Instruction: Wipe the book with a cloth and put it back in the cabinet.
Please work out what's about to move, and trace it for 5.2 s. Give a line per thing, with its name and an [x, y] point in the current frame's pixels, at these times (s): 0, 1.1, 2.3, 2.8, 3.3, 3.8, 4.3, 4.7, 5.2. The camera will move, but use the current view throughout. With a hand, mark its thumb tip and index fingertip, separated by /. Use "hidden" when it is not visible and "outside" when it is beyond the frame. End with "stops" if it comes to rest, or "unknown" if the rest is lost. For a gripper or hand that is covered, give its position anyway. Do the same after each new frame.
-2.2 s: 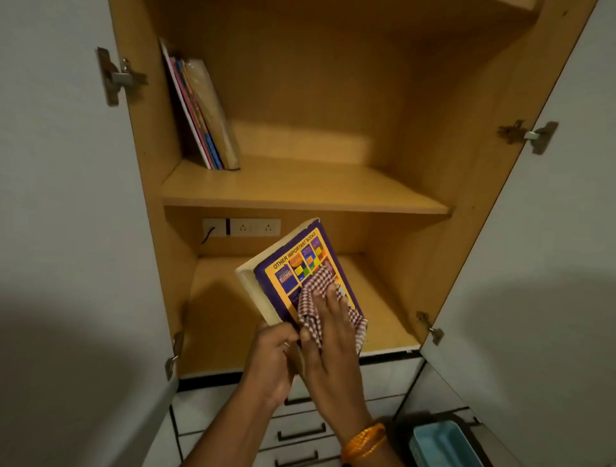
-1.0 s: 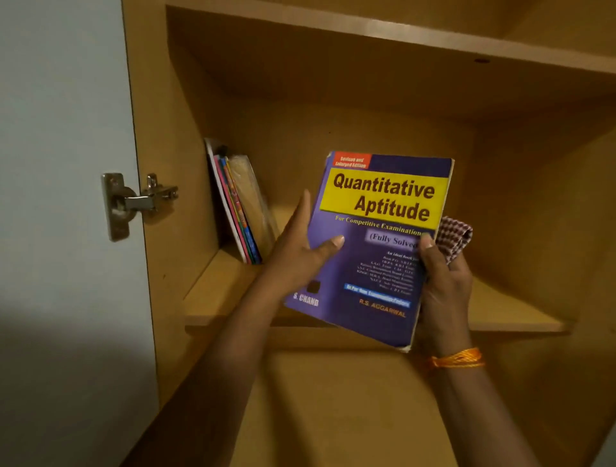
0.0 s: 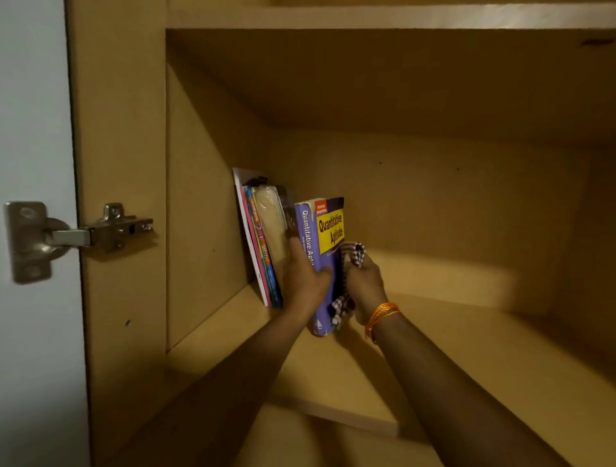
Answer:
purple Quantitative Aptitude book: [323, 258] [308, 253] [300, 257] [300, 257] [300, 257] hidden hidden hidden hidden
red and white checkered cloth: [348, 274] [324, 265] [354, 271] [419, 323] outside hidden hidden hidden hidden
left hand: [328, 265]/[300, 237] [318, 258]/[286, 216] [332, 253]/[321, 247] [387, 290]/[391, 302] outside unknown
right hand: [343, 250]/[337, 251] [316, 257]/[310, 252] [370, 246]/[360, 242] [438, 316]/[417, 318] outside unknown

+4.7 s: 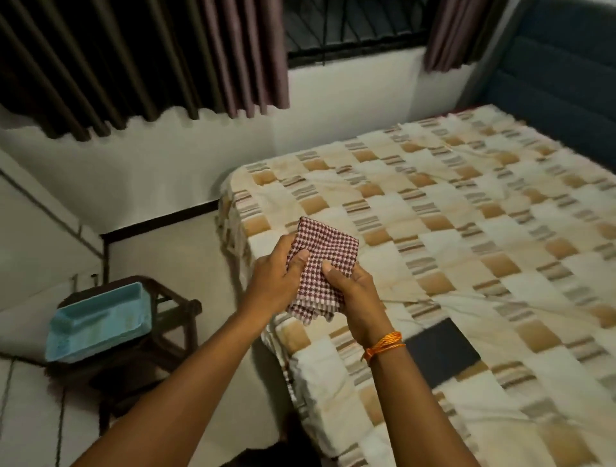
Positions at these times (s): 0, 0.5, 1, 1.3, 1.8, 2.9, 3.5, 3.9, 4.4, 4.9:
red and white checkered cloth: [321, 268] [426, 317] [464, 392] [452, 377] [445, 377] [462, 350] [323, 298] [132, 325] outside outside
black notebook: [441, 352] [441, 352] [441, 352] [441, 352] [442, 344] [435, 304] [266, 289] [15, 345] outside outside
left hand: [303, 247]/[303, 238] [405, 297]/[409, 281] [431, 350]/[433, 334] [426, 348]/[427, 333] [431, 345]/[426, 339] [409, 299]/[402, 291] [259, 294]/[248, 283] [31, 349]/[15, 338] outside outside
right hand: [323, 265]/[320, 258] [428, 319]/[430, 308] [476, 390]/[475, 386] [460, 379]/[456, 373] [454, 373]/[449, 375] [466, 346]/[458, 339] [323, 298]/[321, 287] [129, 326]/[130, 310] outside outside

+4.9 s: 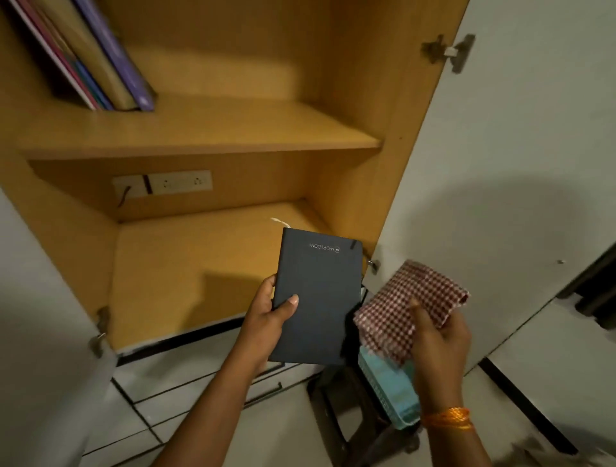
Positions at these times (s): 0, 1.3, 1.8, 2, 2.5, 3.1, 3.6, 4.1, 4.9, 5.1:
red and white checkered cloth: [406, 308] [276, 278] [295, 243] [274, 288] [286, 263] [279, 305] [325, 296] [316, 286] [253, 287] [257, 287]
black notebook: [317, 297] [265, 234] [264, 285] [250, 249] [256, 262] [242, 255] [251, 283] [260, 264] [256, 263] [250, 245]
left hand: [297, 296]/[293, 275] [252, 283]/[246, 260] [249, 275]/[251, 255] [211, 264]/[229, 258] [204, 265]/[245, 259] [201, 261]/[234, 267] [213, 255]/[228, 274] [267, 280]/[259, 246] [207, 267]/[260, 274] [212, 271]/[256, 276]
right hand: [415, 302]/[419, 291] [268, 309]/[254, 265] [281, 273]/[270, 228] [264, 325]/[246, 277] [269, 296]/[255, 249] [258, 345]/[245, 297] [322, 286]/[319, 280] [284, 293]/[304, 269] [256, 304]/[259, 265] [239, 314]/[237, 268]

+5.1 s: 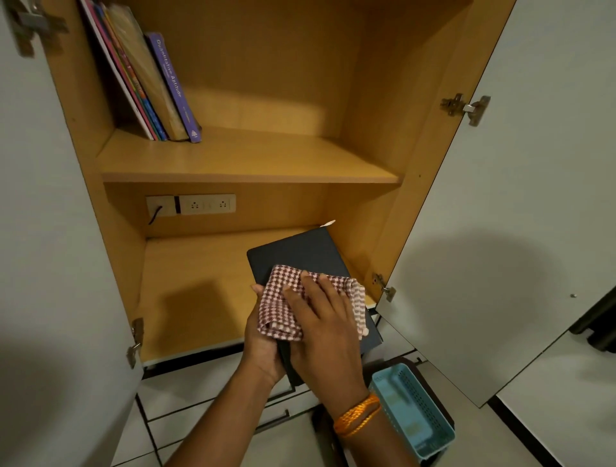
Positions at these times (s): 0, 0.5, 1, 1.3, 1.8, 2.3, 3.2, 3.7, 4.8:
red and white checkered cloth: [308, 303] [329, 257] [316, 288] [314, 259] [278, 322] [338, 287] [353, 240] [289, 145] [220, 122]
black notebook: [304, 265] [307, 318] [291, 310] [299, 319] [296, 311] [292, 302] [318, 205] [265, 95] [203, 89]
left hand: [265, 287]/[303, 294] [272, 285]/[309, 286] [239, 280]/[280, 282] [255, 279]/[284, 287] unknown
right hand: [292, 326]/[290, 285] [308, 276]/[313, 236] [322, 313]/[307, 271] [296, 285]/[289, 245] [263, 360]/[251, 314] [340, 301]/[333, 275] [325, 237]/[334, 231] [270, 144]/[275, 135] [203, 130]/[206, 100]

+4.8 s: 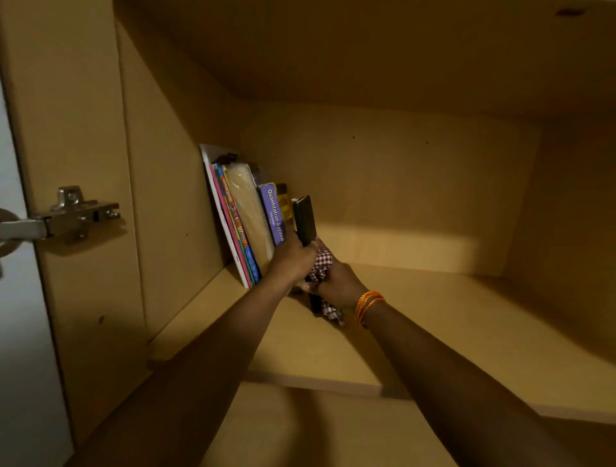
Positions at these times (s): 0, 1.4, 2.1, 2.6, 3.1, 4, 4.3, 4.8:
red and white checkered cloth: [322, 274] [340, 257] [346, 285] [355, 286] [373, 290] [360, 280] [321, 279] [314, 277]
black notebook: [307, 236] [296, 232] [318, 253] [330, 271] [344, 272] [337, 238] [316, 225] [296, 229]
left hand: [316, 238]/[296, 228] [323, 241]/[301, 238] [330, 261]/[305, 247] [322, 264]/[312, 262] [332, 267]/[330, 274] [327, 222]/[326, 203] [311, 218]/[318, 196] [293, 230]/[294, 194]
right hand: [298, 286]/[310, 246] [333, 244]/[336, 238] [345, 253]/[340, 265] [352, 261]/[355, 273] [368, 266]/[373, 277] [369, 256]/[360, 262] [328, 254]/[319, 263] [319, 254]/[312, 264]

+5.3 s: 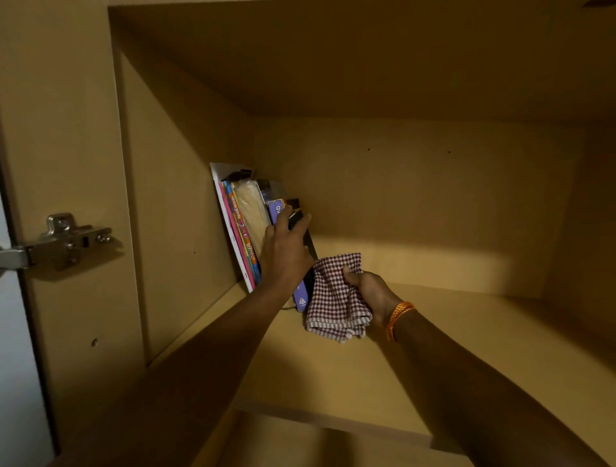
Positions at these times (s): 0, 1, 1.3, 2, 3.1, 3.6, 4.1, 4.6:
red and white checkered cloth: [337, 298] [351, 293] [363, 285] [408, 336] outside hidden hidden hidden
left hand: [304, 250]/[306, 213] [315, 258]/[313, 225] [361, 262]/[336, 244] [383, 300]/[363, 276] outside unknown
right hand: [342, 270]/[333, 281] [359, 266]/[347, 273] [366, 260]/[358, 260] [437, 342]/[467, 286] unknown

